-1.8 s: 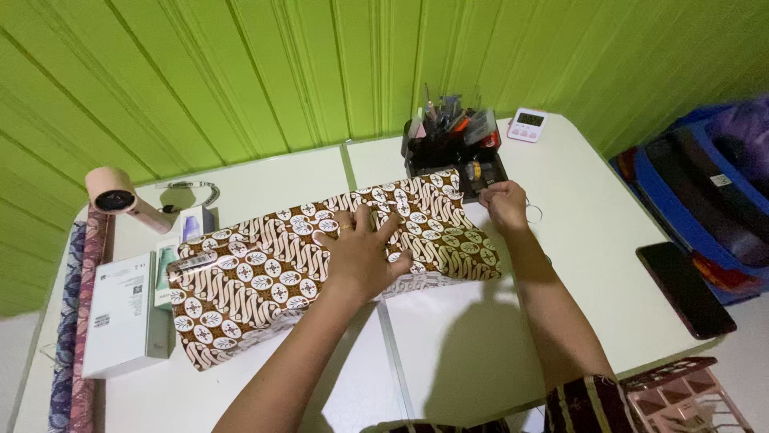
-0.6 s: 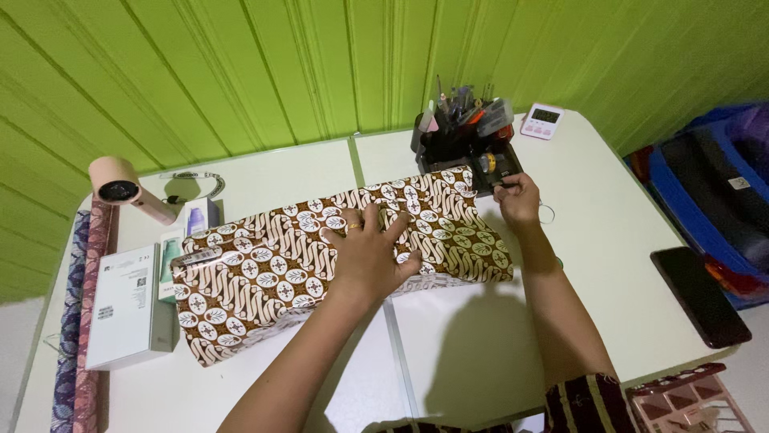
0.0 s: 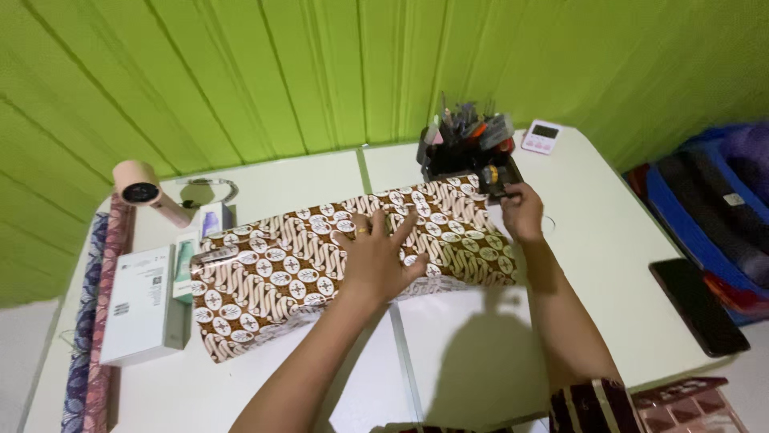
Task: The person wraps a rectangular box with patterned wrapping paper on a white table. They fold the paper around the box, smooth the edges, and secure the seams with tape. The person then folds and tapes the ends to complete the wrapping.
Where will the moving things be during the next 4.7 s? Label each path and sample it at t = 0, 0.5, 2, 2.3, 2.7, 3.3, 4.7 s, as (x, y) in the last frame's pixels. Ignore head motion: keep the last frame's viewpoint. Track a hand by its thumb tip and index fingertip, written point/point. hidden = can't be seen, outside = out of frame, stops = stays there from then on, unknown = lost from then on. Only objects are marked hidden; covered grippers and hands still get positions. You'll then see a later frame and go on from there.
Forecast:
piece of clear tape: (501, 198) (431, 184) (363, 223) (362, 224) (382, 216) (381, 204) (378, 208)
left hand: (426, 258)/(411, 211) (391, 247)/(379, 229) (354, 218)/(354, 224) (356, 221)/(357, 226) (369, 233)/(356, 217) (383, 255)/(373, 221) (384, 254)/(375, 220)
right hand: (503, 199)/(508, 191) (444, 199)/(443, 174) (367, 229)/(366, 225) (366, 230)/(365, 230) (384, 213)/(383, 216) (382, 207)/(386, 206) (379, 214)/(388, 209)

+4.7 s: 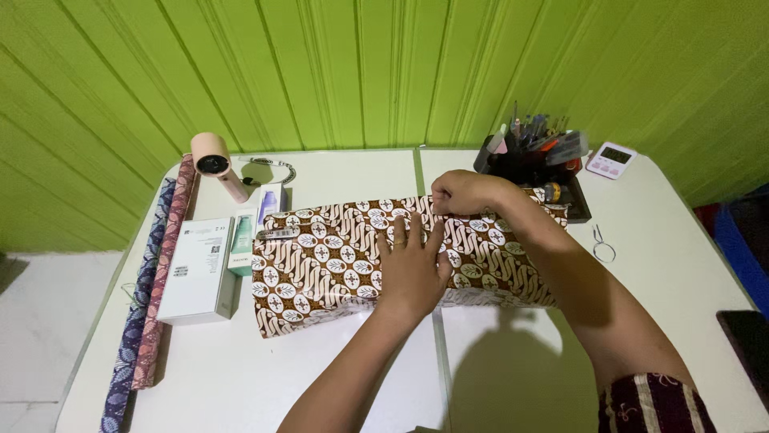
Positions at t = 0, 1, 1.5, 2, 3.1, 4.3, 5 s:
left hand: (441, 254)/(436, 219) (443, 256)/(436, 220) (443, 255)/(435, 222) (419, 254)/(411, 216) (402, 254)/(397, 216) stops
right hand: (435, 213)/(445, 210) (438, 215)/(459, 197) (445, 193)/(460, 193) (417, 243)/(428, 205) (433, 237)/(433, 205) (563, 199)/(568, 212) (556, 201)/(562, 207)

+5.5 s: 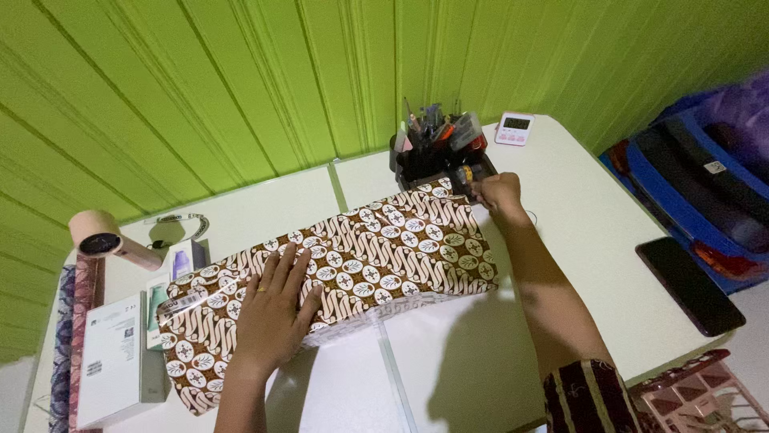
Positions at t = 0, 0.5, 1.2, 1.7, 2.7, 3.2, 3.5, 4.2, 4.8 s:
piece of clear tape: hidden hidden hidden (470, 199) (415, 187) (307, 262) (311, 264) (308, 262) (327, 255)
left hand: (318, 289)/(305, 251) (316, 288)/(304, 251) (314, 291)/(302, 253) (313, 290)/(299, 253) (314, 282)/(303, 253) (302, 268)/(307, 269) (305, 270)/(305, 271) (303, 267)/(302, 267) (316, 277)/(272, 232)
right hand: (474, 185)/(476, 188) (480, 196)/(482, 193) (477, 197)/(480, 191) (476, 199)/(478, 193) (432, 189)/(428, 169) (319, 266)/(307, 244) (323, 262)/(315, 244) (309, 270)/(316, 265) (328, 261)/(330, 261)

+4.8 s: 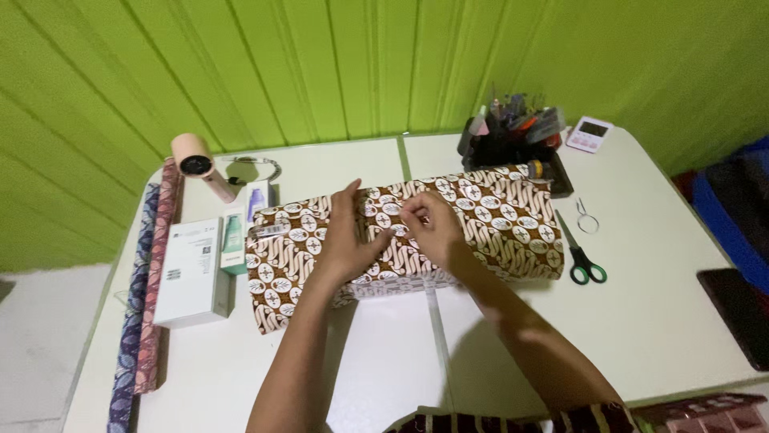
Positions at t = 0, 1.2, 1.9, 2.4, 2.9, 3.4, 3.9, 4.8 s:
box wrapped in brown batik paper: (406, 241) (406, 241) (406, 241) (406, 241) (406, 241) (406, 241) (398, 241) (361, 210)
piece of clear tape: (401, 212) (361, 199) (360, 199) (357, 202) (358, 195) hidden hidden hidden
left hand: (393, 229)/(358, 179) (341, 208)/(340, 188) (341, 209)/(338, 188) (341, 209)/(339, 189) (342, 210)/(339, 189) (284, 215)/(267, 199) (356, 305)/(361, 304) (363, 238)/(317, 235)
right hand: (402, 217)/(403, 218) (364, 199)/(367, 203) (364, 201)/(367, 204) (357, 208)/(374, 206) (358, 199)/(378, 192) (441, 174)/(448, 166) (526, 233)/(528, 233) (400, 193)/(403, 160)

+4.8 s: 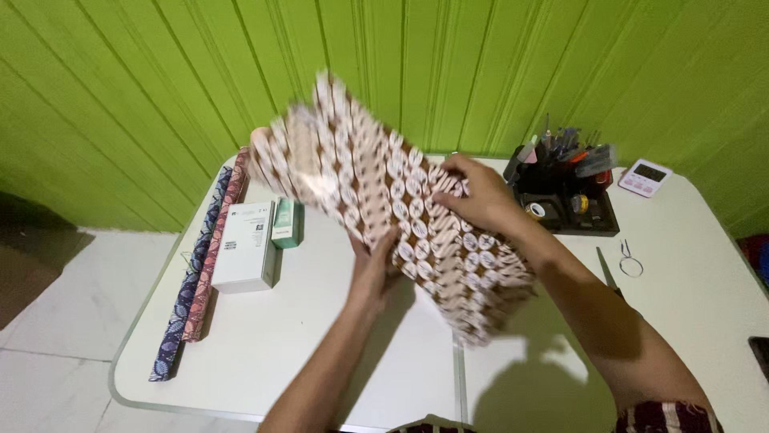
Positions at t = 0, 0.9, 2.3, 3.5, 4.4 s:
box wrapped in brown batik paper: (396, 210) (439, 137) (465, 258) (431, 229) (442, 227)
left hand: (395, 236)/(353, 228) (396, 211)/(355, 150) (485, 245)/(513, 216) (373, 229)/(376, 204) (397, 281)/(387, 234)
right hand: (435, 201)/(443, 171) (449, 211)/(452, 194) (434, 304)/(433, 289) (491, 237)/(493, 201) (498, 255)/(498, 226)

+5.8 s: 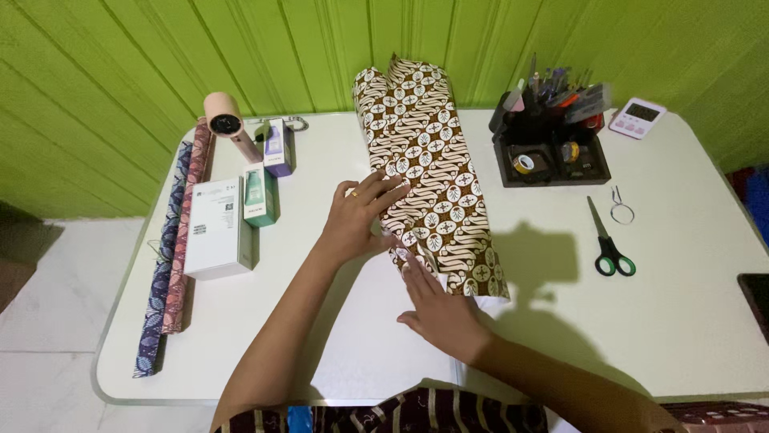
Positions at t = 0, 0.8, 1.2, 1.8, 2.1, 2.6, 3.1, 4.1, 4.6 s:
left hand: (394, 247)/(407, 187) (393, 242)/(403, 188) (392, 236)/(401, 184) (432, 248)/(431, 203) (435, 241)/(440, 195) (438, 240)/(442, 195) (447, 239)/(468, 204) (460, 245)/(469, 203) (458, 245)/(469, 204)
right hand: (399, 319)/(408, 267) (390, 350)/(390, 310) (446, 293)/(454, 229) (522, 302)/(544, 217) (449, 266)/(464, 211) (466, 240)/(464, 216) (498, 266)/(496, 255) (518, 290)/(514, 278) (498, 282)/(517, 235)

